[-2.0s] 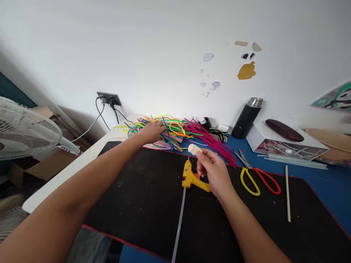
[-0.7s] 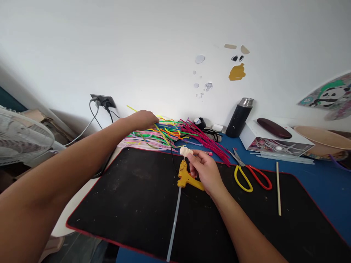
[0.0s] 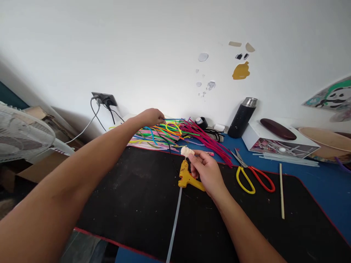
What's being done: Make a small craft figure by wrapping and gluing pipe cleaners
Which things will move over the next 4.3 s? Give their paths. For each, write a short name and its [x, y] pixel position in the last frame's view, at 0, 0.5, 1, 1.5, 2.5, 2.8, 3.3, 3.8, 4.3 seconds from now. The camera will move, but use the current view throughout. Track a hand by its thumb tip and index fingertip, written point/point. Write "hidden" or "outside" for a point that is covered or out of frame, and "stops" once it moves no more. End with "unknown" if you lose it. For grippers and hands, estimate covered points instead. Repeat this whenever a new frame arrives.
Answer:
cream wrapped pipe cleaner figure: [187, 152] [186, 153] [185, 154] [185, 154] [181, 158] [181, 159] [181, 158] [187, 153] [187, 155]
bunch of pale pink pipe cleaners: [147, 144] [147, 144] [154, 143] [155, 144] [156, 147] [158, 143] [155, 161] [150, 157] [150, 157]
left hand: [165, 123]/[161, 125] [157, 142]/[156, 143] [155, 140]/[159, 135] [155, 141]/[157, 140] [156, 150]/[157, 149] [158, 145]/[157, 147] [156, 165]/[163, 159] [155, 145]/[162, 125] [157, 129]/[161, 124]
right hand: [189, 153]/[188, 155] [187, 154]/[187, 156] [186, 155]/[185, 157] [186, 155]/[185, 157] [181, 159]/[181, 159] [180, 159]/[181, 160] [182, 158]/[182, 159] [187, 155]/[187, 155] [187, 156]/[187, 157]

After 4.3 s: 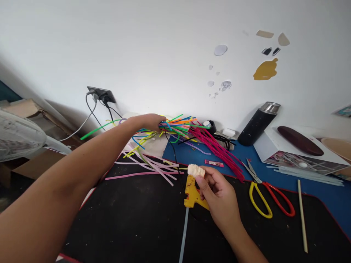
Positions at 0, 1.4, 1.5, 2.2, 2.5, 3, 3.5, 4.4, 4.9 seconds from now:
bunch of multicolored pipe cleaners: [165, 127] [161, 132] [161, 133] [160, 132] [160, 132] [160, 132] [160, 132] [160, 132] [161, 135]
left hand: [160, 133]/[165, 127] [160, 132]/[163, 124] [159, 128]/[161, 122] [134, 138]/[130, 143] [133, 134]/[130, 140] [135, 134]/[131, 140] [140, 130]/[136, 136] [162, 146]/[167, 148] [162, 136]/[170, 125]

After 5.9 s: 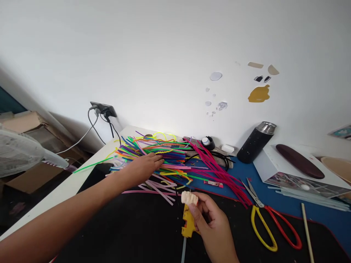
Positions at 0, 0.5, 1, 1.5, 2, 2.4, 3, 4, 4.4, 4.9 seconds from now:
cream wrapped pipe cleaner figure: [189, 198] [189, 199] [188, 200] [184, 203] [183, 204] [183, 205] [182, 207] [180, 210] stops
left hand: [154, 167]/[164, 162] [159, 163]/[164, 158] [153, 161]/[166, 151] [149, 151]/[163, 145] [156, 146]/[160, 145] [157, 143]/[159, 143] [153, 157]/[163, 151] [153, 168]/[164, 162] [154, 170]/[163, 167] [161, 150]/[168, 146]
right hand: [190, 204]/[187, 198] [190, 206]/[187, 199] [188, 206]/[186, 200] [185, 206]/[184, 201] [184, 209]/[182, 204] [184, 210]/[183, 203] [182, 212]/[181, 204] [181, 215]/[178, 206] stops

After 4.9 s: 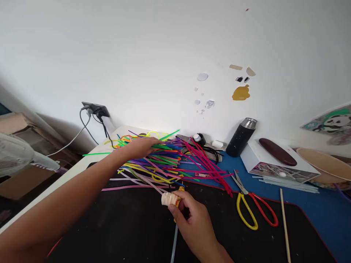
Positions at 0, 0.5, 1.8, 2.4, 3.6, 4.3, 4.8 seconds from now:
cream wrapped pipe cleaner figure: [170, 199] [179, 192] [173, 197] [175, 194] [179, 192] [175, 195] [175, 193]
left hand: [154, 147]/[161, 143] [140, 173]/[153, 158] [150, 162]/[159, 147] [150, 145]/[155, 143] [147, 148]/[149, 147] [144, 160]/[143, 163] [136, 131]/[134, 132]
right hand: [171, 204]/[170, 198] [180, 197]/[179, 190] [174, 202]/[174, 193] [176, 200]/[175, 194] [180, 197]/[179, 190] [176, 200]/[175, 193] [176, 199]/[176, 192]

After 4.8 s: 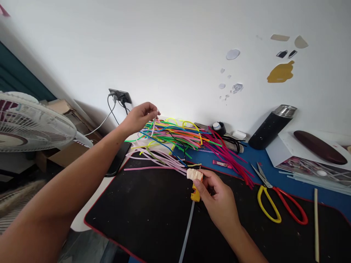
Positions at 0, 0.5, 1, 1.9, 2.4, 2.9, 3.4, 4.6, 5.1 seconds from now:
blue pipe cleaner: [155, 140] [152, 165] [152, 165] [152, 165] [152, 165] [152, 165] hidden hidden hidden

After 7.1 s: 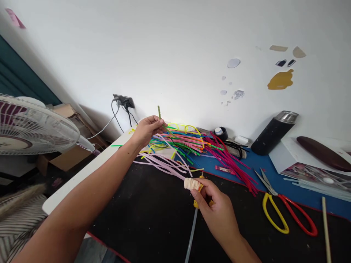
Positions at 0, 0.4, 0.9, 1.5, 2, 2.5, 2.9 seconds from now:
short olive green pipe cleaner: [160, 115] [163, 115] [176, 121] hidden hidden hidden hidden
left hand: [165, 121]/[160, 124] [169, 123]/[163, 126] [182, 129]/[175, 131] [204, 155]/[204, 154] [178, 151]/[177, 152] [160, 169]/[164, 161] [164, 165]/[168, 161]

